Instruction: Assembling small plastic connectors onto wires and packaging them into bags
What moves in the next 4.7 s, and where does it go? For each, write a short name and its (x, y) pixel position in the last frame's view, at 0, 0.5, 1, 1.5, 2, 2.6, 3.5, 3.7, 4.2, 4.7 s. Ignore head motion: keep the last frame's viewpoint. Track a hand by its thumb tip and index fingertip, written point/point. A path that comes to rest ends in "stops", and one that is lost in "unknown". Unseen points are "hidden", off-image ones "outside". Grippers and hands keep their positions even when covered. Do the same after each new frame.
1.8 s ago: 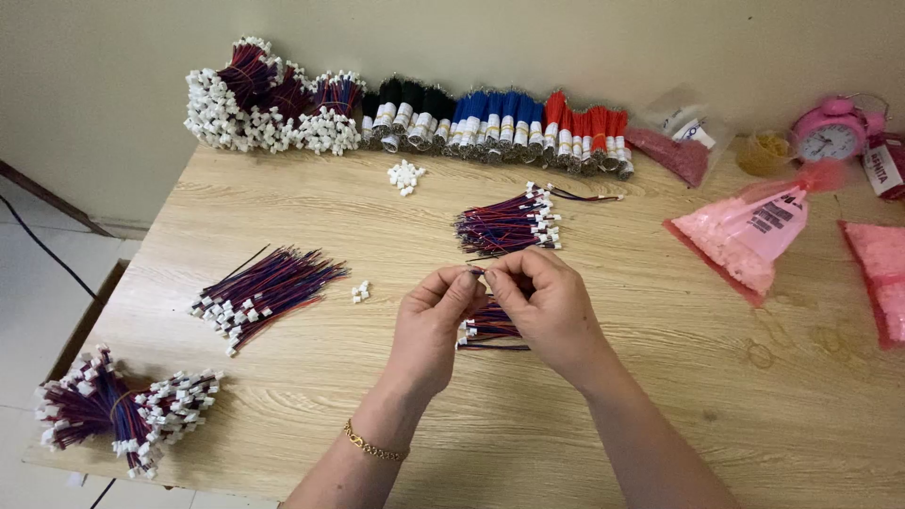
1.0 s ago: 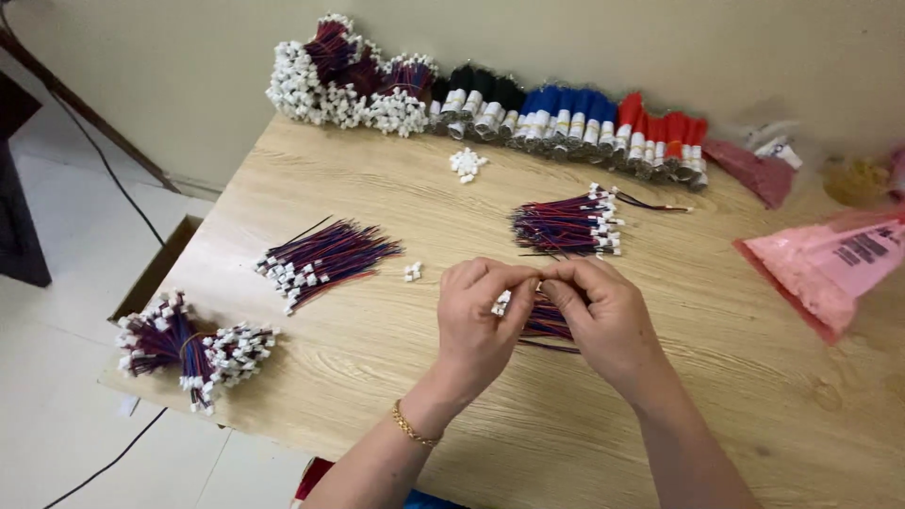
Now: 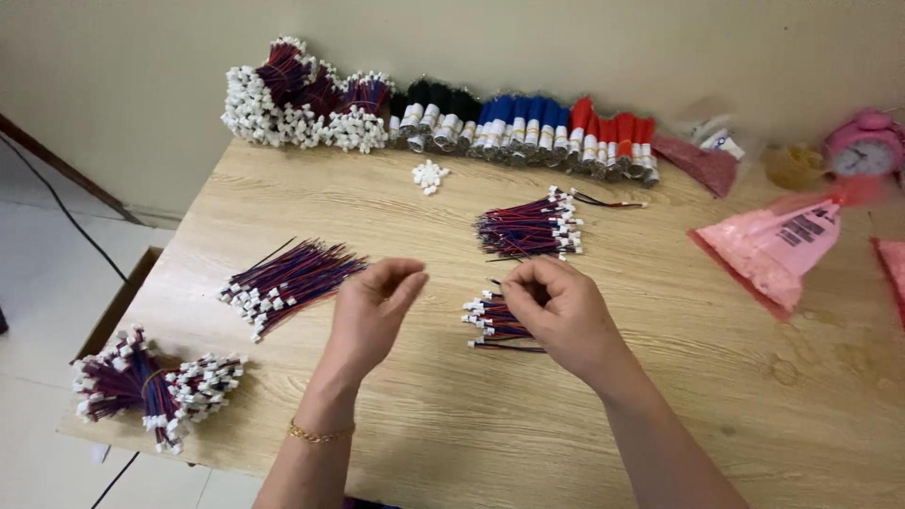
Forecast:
red, blue and black wire set with white plug: (512, 288) (516, 299) (516, 297) (518, 299) (516, 297) (518, 297) (524, 299) (525, 299) (524, 302) (522, 293)
small white plastic connector: (422, 290) (489, 286) (494, 291) (498, 291) (501, 292) (493, 287) (498, 291) (499, 291) (502, 294) hidden
left hand: (427, 280)/(426, 268) (480, 284)/(495, 276) (482, 289)/(492, 279) (488, 290)/(499, 280) (492, 289)/(501, 282) (482, 283)/(492, 275) (487, 285)/(497, 280) (489, 285)/(499, 280) (496, 291)/(505, 284) (496, 286)/(504, 284)
right hand: (506, 291)/(505, 293) (516, 298)/(520, 309) (518, 297)/(526, 305) (519, 298)/(527, 306) (514, 297)/(517, 306) (510, 300)/(514, 300) (526, 292)/(529, 306) (527, 293)/(530, 305) (522, 297)/(526, 303) (527, 288)/(531, 293)

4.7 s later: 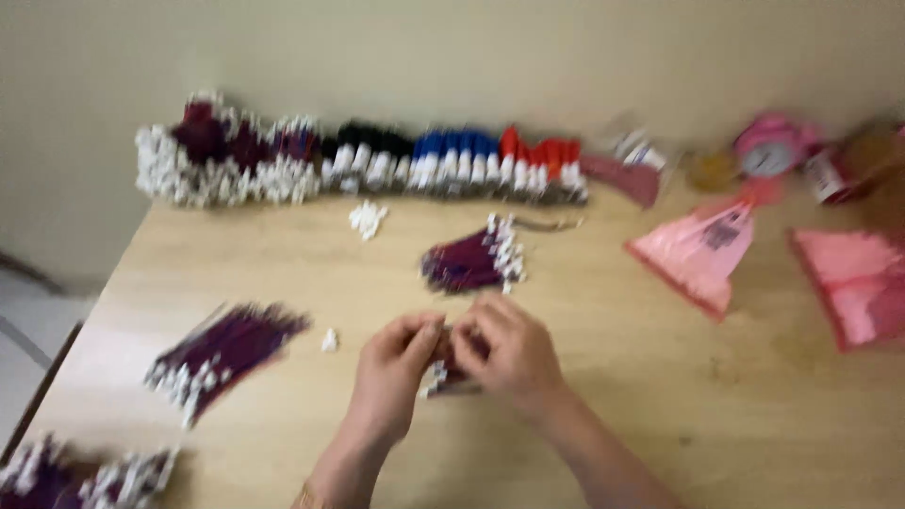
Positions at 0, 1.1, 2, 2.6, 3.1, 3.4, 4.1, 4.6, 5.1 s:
red, blue and black wire set with white plug: hidden (479, 297) (488, 289) (447, 298) (452, 307) (449, 311) (439, 344) (465, 330) (461, 336)
small white plastic connector: hidden hidden hidden hidden hidden hidden hidden (328, 335) (393, 321)
left hand: (434, 328)/(443, 324) (428, 336)/(434, 328) (485, 294)/(496, 289) (445, 304)/(450, 310) (437, 313)/(446, 312) (435, 312)/(447, 309) (427, 348)/(427, 337) (330, 346)/(323, 343) (399, 331)/(392, 310)
right hand: (460, 331)/(464, 335) (496, 316)/(503, 304) (505, 298)/(504, 294) (492, 290)/(490, 277) (464, 311)/(463, 317) (461, 310)/(457, 319) (453, 344)/(451, 342) (464, 335)/(462, 337) (460, 337)/(458, 340)

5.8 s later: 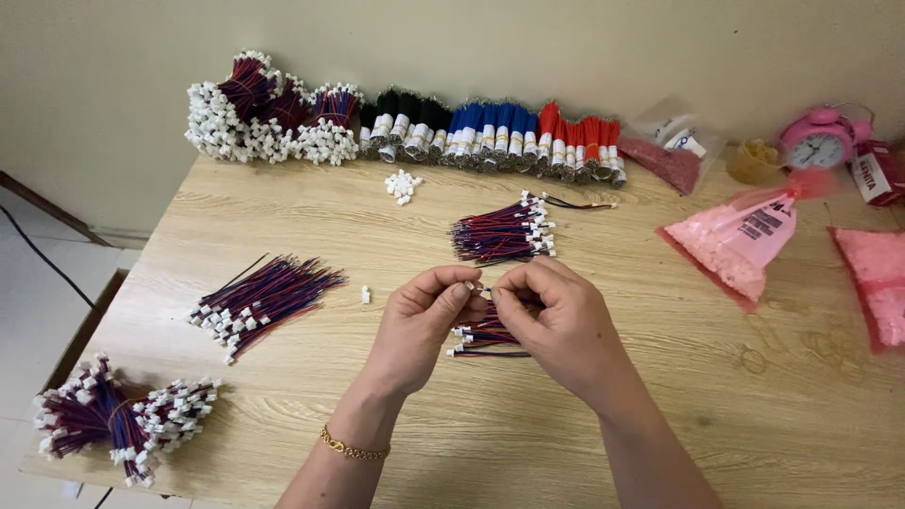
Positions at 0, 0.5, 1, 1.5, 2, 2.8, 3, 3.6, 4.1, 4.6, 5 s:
small white plastic connector: (471, 286) (474, 291) (476, 292) (479, 295) (476, 295) (483, 299) (485, 298) (474, 291) (480, 293) (485, 294) (467, 297)
left hand: (463, 287)/(475, 275) (469, 291)/(476, 281) (466, 290)/(477, 279) (470, 293)/(479, 283) (467, 293)/(474, 283) (478, 300)/(485, 294) (480, 298)/(487, 294) (469, 289)/(477, 283) (473, 291)/(481, 284) (479, 295)/(487, 287) (466, 313)/(471, 306)
right hand: (496, 294)/(498, 302) (492, 293)/(496, 300) (495, 295)/(500, 304) (495, 297)/(503, 305) (495, 299)/(499, 306) (495, 304)/(498, 309) (495, 305)/(496, 309) (487, 309)/(486, 311) (499, 298)/(505, 307) (496, 296)/(502, 303) (553, 282)/(553, 271)

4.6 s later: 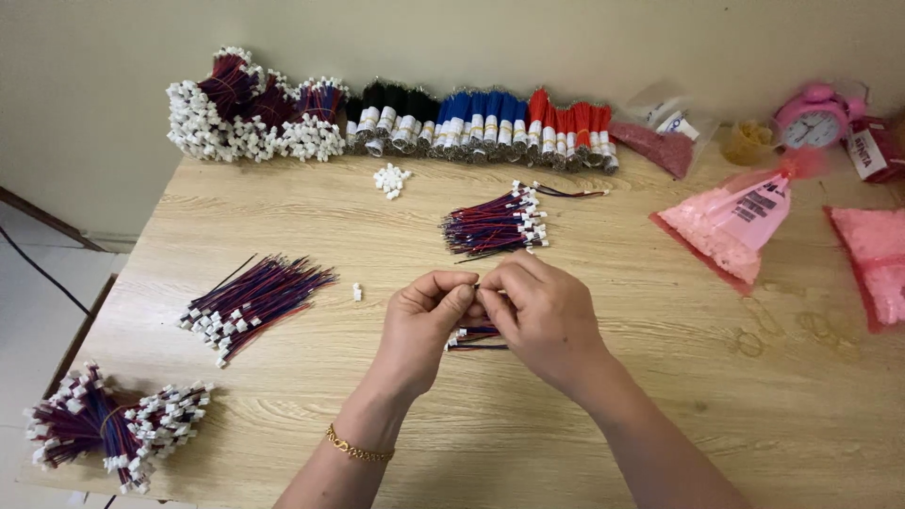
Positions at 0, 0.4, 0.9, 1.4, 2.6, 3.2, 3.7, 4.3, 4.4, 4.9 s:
red, blue and black wire set with white plug: hidden hidden (497, 245) (499, 260) (473, 293) (478, 286) (483, 284) (475, 284) (470, 287) (484, 281)
left hand: (467, 288)/(476, 280) (457, 307)/(462, 300) (454, 307)/(460, 300) (497, 265)/(485, 227) (471, 295)/(473, 301) (469, 287)/(473, 283) (472, 281)/(477, 277) (467, 286)/(463, 276) (465, 289)/(461, 279) (366, 308)/(340, 301)
right hand: (483, 289)/(489, 296) (544, 272)/(544, 261) (526, 248)/(525, 237) (507, 262)/(505, 252) (481, 288)/(482, 282) (486, 286)/(485, 294) (492, 281)/(487, 297) (481, 285)/(470, 283) (476, 290)/(470, 289) (480, 288)/(474, 289)

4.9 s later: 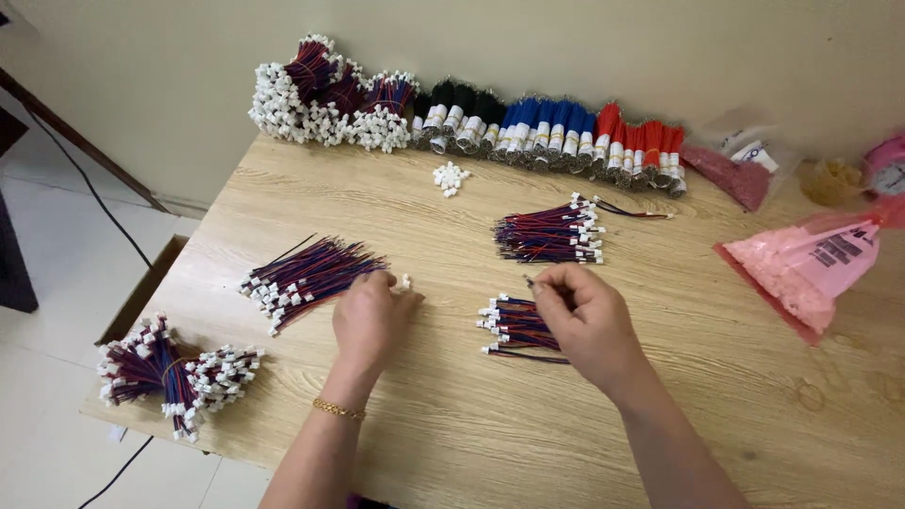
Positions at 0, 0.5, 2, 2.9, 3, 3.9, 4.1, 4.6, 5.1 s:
red, blue and black wire set with white plug: (543, 288) (542, 298) (537, 297) (535, 296) (537, 296) (537, 301) stops
small white plastic connector: (403, 287) hidden (521, 294) (520, 293) (520, 292) (519, 295) (510, 295) (514, 297) (515, 301)
left hand: (415, 299)/(391, 289) (437, 288)/(434, 277) (514, 293)/(521, 293) (511, 294)/(518, 290) (508, 294)/(515, 288) stops
right hand: (538, 294)/(532, 295) (533, 301)/(534, 302) (537, 300)/(541, 305) (537, 297)/(538, 304) (540, 296)/(541, 302) (541, 301)/(542, 311) (541, 305)/(539, 315) (534, 312)/(534, 323) (539, 313)/(542, 325)

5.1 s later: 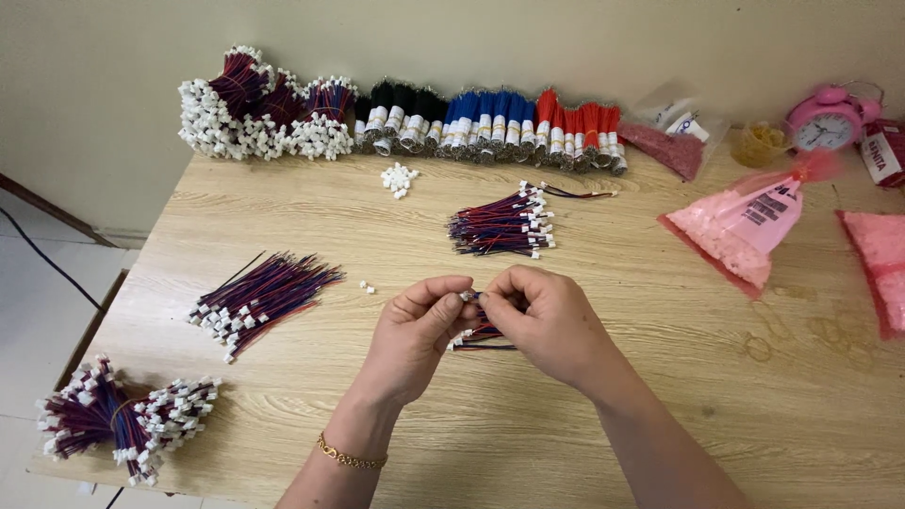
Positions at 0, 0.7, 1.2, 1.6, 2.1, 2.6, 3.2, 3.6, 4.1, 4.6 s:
left hand: (457, 297)/(468, 282) (461, 297)/(466, 287) (468, 298)/(473, 288) (469, 301)/(475, 291) (460, 290)/(468, 281) (459, 291)/(466, 282) (467, 296)/(474, 285) (472, 297)/(477, 288) (470, 306)/(474, 298) (468, 312)/(473, 302)
right hand: (487, 305)/(491, 317) (491, 297)/(495, 304) (487, 298)/(493, 307) (487, 302)/(493, 312) (480, 293)/(475, 296) (488, 296)/(493, 306) (490, 297)/(502, 310) (485, 296)/(491, 305) (555, 261)/(556, 250) (533, 266)/(540, 261)

